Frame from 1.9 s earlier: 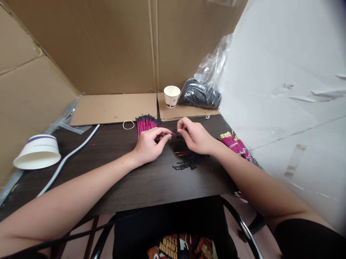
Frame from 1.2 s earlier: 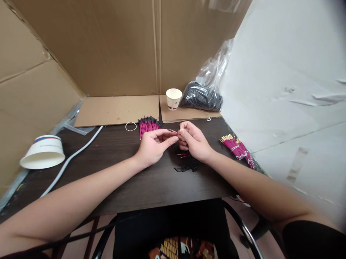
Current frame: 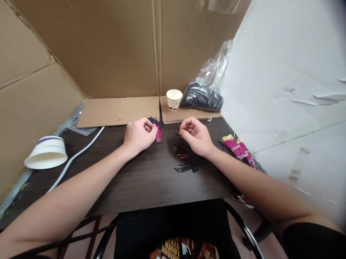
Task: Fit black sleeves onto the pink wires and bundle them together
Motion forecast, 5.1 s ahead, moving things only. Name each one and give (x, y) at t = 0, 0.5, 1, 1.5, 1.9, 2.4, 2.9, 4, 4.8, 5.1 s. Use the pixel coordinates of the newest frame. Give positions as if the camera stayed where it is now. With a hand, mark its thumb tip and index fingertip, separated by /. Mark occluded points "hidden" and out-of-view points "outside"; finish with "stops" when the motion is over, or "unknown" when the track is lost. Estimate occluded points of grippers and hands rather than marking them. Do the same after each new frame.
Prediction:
pink wire: hidden hidden hidden (184, 154) (182, 152) (182, 152) hidden (179, 138) (181, 136) (182, 135)
left hand: (155, 127)/(153, 131) (151, 128)/(148, 131) (171, 143)/(174, 137) (173, 143)/(174, 144) (174, 150)/(174, 151) (172, 150)/(172, 152) (172, 145)/(173, 146) (171, 141)/(171, 142) (169, 136)/(169, 137) (169, 136)/(169, 138)
right hand: (179, 131)/(182, 129) (177, 137)/(179, 133) (177, 140)/(181, 137) (184, 150)/(187, 149) (189, 152)/(189, 155) (188, 152)/(188, 155) (185, 152)/(187, 154) (183, 142)/(180, 140) (184, 136)/(184, 139) (185, 136)/(184, 138)

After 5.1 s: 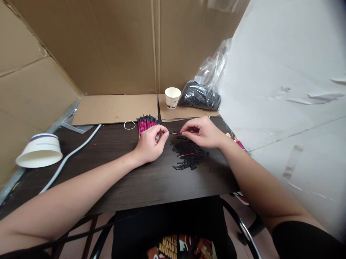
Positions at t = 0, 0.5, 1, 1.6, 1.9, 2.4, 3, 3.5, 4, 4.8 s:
pink wire: (180, 133) (179, 134) (178, 134) (177, 134) (176, 133) (173, 133) (171, 129) (158, 121) (153, 126) (168, 138)
small black sleeve: (171, 133) (172, 135) (172, 134) (172, 133) (172, 132) (170, 132) (165, 126) (153, 114) (149, 115) hidden
left hand: (168, 134)/(167, 136) (170, 136)/(169, 138) (170, 135)/(169, 137) (169, 134)/(169, 135) (173, 137)/(170, 133) (176, 135)/(171, 134) (173, 131)/(171, 130) (160, 123)/(157, 129) (151, 125)/(146, 127) (146, 124)/(145, 123)
right hand: (183, 134)/(182, 136) (182, 135)/(180, 138) (181, 135)/(179, 138) (179, 136)/(177, 138) (176, 135)/(176, 135) (173, 138)/(173, 137) (172, 134)/(173, 134) (170, 139)/(172, 135) (172, 139)/(175, 136) (173, 141)/(174, 139)

